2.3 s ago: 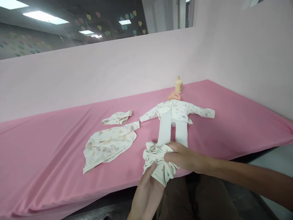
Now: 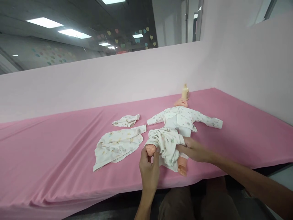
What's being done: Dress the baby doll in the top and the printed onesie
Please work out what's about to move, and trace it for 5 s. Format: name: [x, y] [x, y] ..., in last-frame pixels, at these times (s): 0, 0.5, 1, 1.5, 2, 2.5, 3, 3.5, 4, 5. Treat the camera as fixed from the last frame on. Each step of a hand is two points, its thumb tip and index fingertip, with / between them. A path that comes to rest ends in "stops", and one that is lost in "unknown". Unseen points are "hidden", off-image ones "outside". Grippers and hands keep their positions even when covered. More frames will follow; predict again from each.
white printed baby pants: [166, 145] [169, 149] [166, 155] [170, 150] [165, 168] [167, 165] [164, 162] [166, 154] [163, 155] [168, 156]
left hand: [158, 149]/[155, 151] [159, 157]/[153, 154] [166, 176]/[167, 172] [158, 168]/[158, 170] [150, 154]/[148, 154] [158, 177]/[158, 178] [157, 150]/[161, 145] [155, 165]/[155, 157] [146, 165]/[145, 159] [161, 170]/[152, 156]
right hand: [176, 149]/[180, 153] [176, 138]/[177, 142] [181, 177]/[179, 165] [179, 138]/[178, 137] [175, 167]/[176, 163] [172, 137]/[169, 138] [173, 166]/[168, 163] [172, 143]/[172, 145] [173, 154]/[173, 153] [171, 147]/[170, 149]

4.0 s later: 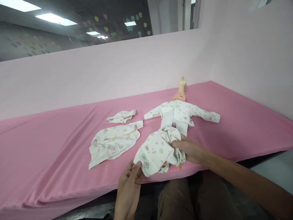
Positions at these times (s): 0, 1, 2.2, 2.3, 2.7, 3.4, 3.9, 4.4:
white printed baby pants: [160, 150] [165, 151] [167, 157] [166, 160] [164, 157] [159, 157] [159, 159] [161, 160]
left hand: [143, 161]/[143, 155] [158, 166]/[149, 151] [163, 176]/[160, 159] [163, 176]/[160, 159] [149, 170]/[151, 156] [166, 163]/[160, 148] [167, 164]/[162, 149] [164, 163]/[160, 151]
right hand: [171, 149]/[171, 149] [169, 142]/[168, 144] [170, 149]/[167, 147] [170, 153]/[168, 153] [170, 158]/[175, 159] [161, 160]/[165, 170] [174, 162]/[165, 156] [183, 159]/[169, 152]

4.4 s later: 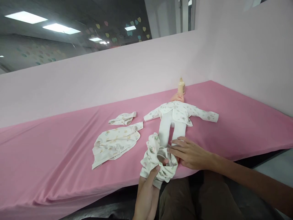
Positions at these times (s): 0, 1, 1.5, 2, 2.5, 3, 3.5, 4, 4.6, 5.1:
white printed baby pants: [158, 160] [165, 160] [166, 156] [166, 156] [166, 155] [169, 148] [170, 147] [171, 144] [173, 143] [170, 145]
left hand: [161, 163]/[157, 151] [170, 165]/[166, 149] [174, 165]/[169, 148] [171, 163]/[171, 148] [175, 166]/[176, 154] [173, 163]/[173, 152] [181, 166]/[172, 151] [179, 163]/[174, 153] [183, 170]/[177, 155] [147, 148]/[148, 148]
right hand: [180, 158]/[166, 152] [179, 149]/[169, 146] [182, 157]/[175, 162] [170, 158]/[169, 160] [174, 159]/[178, 160] [180, 142]/[186, 145] [181, 143]/[184, 148] [183, 133]/[188, 135] [185, 127]/[193, 126] [166, 127]/[165, 128]

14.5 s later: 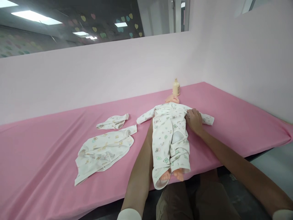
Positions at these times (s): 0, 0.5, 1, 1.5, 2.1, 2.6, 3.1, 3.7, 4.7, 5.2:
right hand: [188, 115]/[186, 114] [189, 112]/[190, 109] [185, 111]/[183, 112] [182, 123]/[180, 117] [192, 122]/[192, 125] [187, 124]/[189, 127] [188, 125]/[189, 129] [187, 127]/[191, 131] [183, 128]/[182, 131] [167, 105]/[169, 103]

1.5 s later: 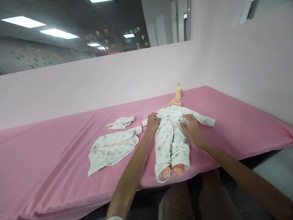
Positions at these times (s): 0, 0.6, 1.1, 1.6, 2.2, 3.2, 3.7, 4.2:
left hand: [159, 119]/[158, 114] [154, 120]/[155, 125] [154, 127]/[154, 128] [158, 128]/[157, 130] [156, 129]/[155, 134] [166, 128]/[164, 130] [165, 108]/[169, 108] [168, 108]/[169, 108]
right hand: [183, 124]/[182, 118] [193, 123]/[192, 126] [189, 126]/[190, 128] [189, 126]/[191, 130] [188, 128]/[192, 131] [184, 128]/[183, 131] [170, 107]/[171, 106] unknown

